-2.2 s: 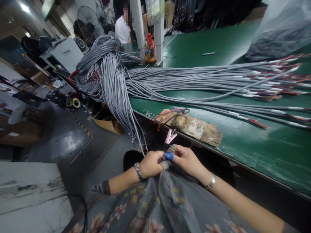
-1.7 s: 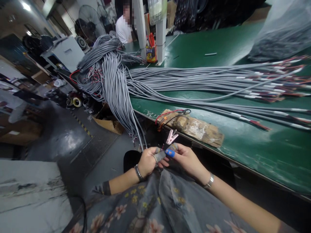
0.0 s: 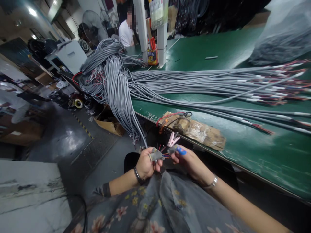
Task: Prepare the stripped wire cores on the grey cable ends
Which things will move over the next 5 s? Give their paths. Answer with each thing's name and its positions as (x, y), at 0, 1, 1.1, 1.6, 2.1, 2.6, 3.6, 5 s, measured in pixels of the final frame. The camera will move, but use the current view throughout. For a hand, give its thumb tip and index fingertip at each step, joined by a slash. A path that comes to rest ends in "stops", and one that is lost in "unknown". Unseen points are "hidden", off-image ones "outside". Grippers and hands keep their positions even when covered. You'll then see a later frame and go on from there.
left hand: (162, 152)/(159, 157) (169, 155)/(166, 157) (168, 156)/(165, 159) (165, 154)/(164, 155) (165, 157)/(165, 160) (164, 152)/(164, 154) (169, 151)/(164, 155) (169, 150)/(165, 155)
right hand: (176, 147)/(171, 153) (179, 132)/(169, 141) (179, 133)/(170, 141) (177, 134)/(170, 139) (177, 135)/(168, 140) (178, 134)/(167, 137) (177, 136)/(170, 142) (177, 134)/(169, 138)

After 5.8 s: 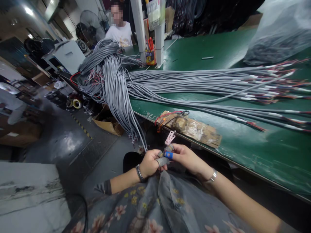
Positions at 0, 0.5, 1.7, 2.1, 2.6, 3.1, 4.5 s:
grey cable with stripped wire cores: (161, 158) (161, 154) stops
left hand: (171, 159)/(164, 162) (167, 152)/(163, 159) (165, 153)/(161, 159) (166, 149)/(162, 153) (167, 148)/(163, 154) (166, 150)/(163, 155) (166, 151)/(162, 156)
right hand: (164, 156)/(167, 156) (164, 151)/(168, 153) (172, 143)/(171, 147) (173, 135)/(170, 143) (174, 130)/(166, 136) (175, 132)/(168, 138) (174, 134)/(167, 139)

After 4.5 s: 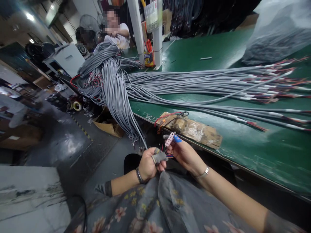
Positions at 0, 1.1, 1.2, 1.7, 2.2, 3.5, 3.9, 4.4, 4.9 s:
grey cable with stripped wire cores: (162, 154) (163, 154) (162, 155) (162, 151) (162, 153) (161, 154) (162, 161) (161, 155) (157, 155)
left hand: (166, 153)/(163, 158) (167, 153)/(163, 158) (166, 153)/(163, 158) (166, 148)/(163, 154) (166, 150)/(162, 156) (165, 153)/(163, 157) (175, 165)/(169, 166) (169, 152)/(166, 158) (163, 153)/(163, 161)
right hand: (174, 136)/(167, 140) (176, 134)/(167, 140) (174, 136)/(167, 141) (174, 135)/(165, 139) (179, 133)/(168, 139) (172, 146)/(167, 152) (164, 156)/(169, 160) (168, 153)/(168, 154) (159, 150)/(161, 156)

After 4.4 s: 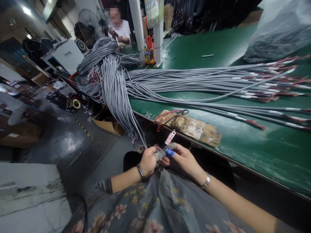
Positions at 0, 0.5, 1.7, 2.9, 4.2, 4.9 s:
left hand: (168, 150)/(165, 156) (162, 151)/(162, 159) (160, 147)/(158, 153) (167, 150)/(163, 155) (164, 148)/(161, 152) (167, 148)/(163, 153)
right hand: (167, 151)/(168, 152) (158, 148)/(160, 153) (168, 154)/(168, 156) (175, 131)/(168, 139) (173, 134)/(167, 139) (175, 131)/(167, 136)

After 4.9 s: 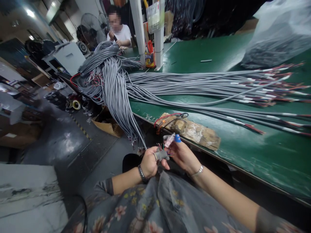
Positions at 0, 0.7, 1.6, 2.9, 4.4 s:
grey cable with stripped wire cores: (161, 152) (160, 150) (160, 159) (156, 154) (161, 150)
left hand: (167, 151)/(163, 156) (163, 149)/(164, 153) (171, 162)/(167, 165) (162, 152)/(163, 159) (168, 151)/(164, 155)
right hand: (175, 134)/(167, 139) (176, 136)/(168, 143) (163, 153)/(165, 155) (161, 151)/(163, 154) (173, 133)/(168, 140)

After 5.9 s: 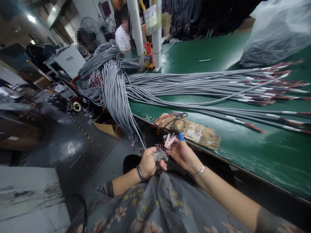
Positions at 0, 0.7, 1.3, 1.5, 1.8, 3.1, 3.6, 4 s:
grey cable with stripped wire cores: (160, 152) (160, 150) (159, 153) (159, 154) (160, 153) (161, 153) (159, 155) (146, 134)
left hand: (166, 151)/(162, 157) (164, 148)/(163, 154) (164, 152)/(163, 157) (165, 153)/(164, 159) (164, 155)/(161, 153) (164, 153)/(163, 151) (164, 158)/(162, 154) (150, 135)/(154, 132)
right hand: (177, 132)/(168, 139) (175, 134)/(166, 139) (172, 150)/(167, 151) (166, 152)/(168, 155) (167, 149)/(167, 151) (175, 135)/(165, 139) (180, 138)/(168, 145) (202, 133)/(198, 133)

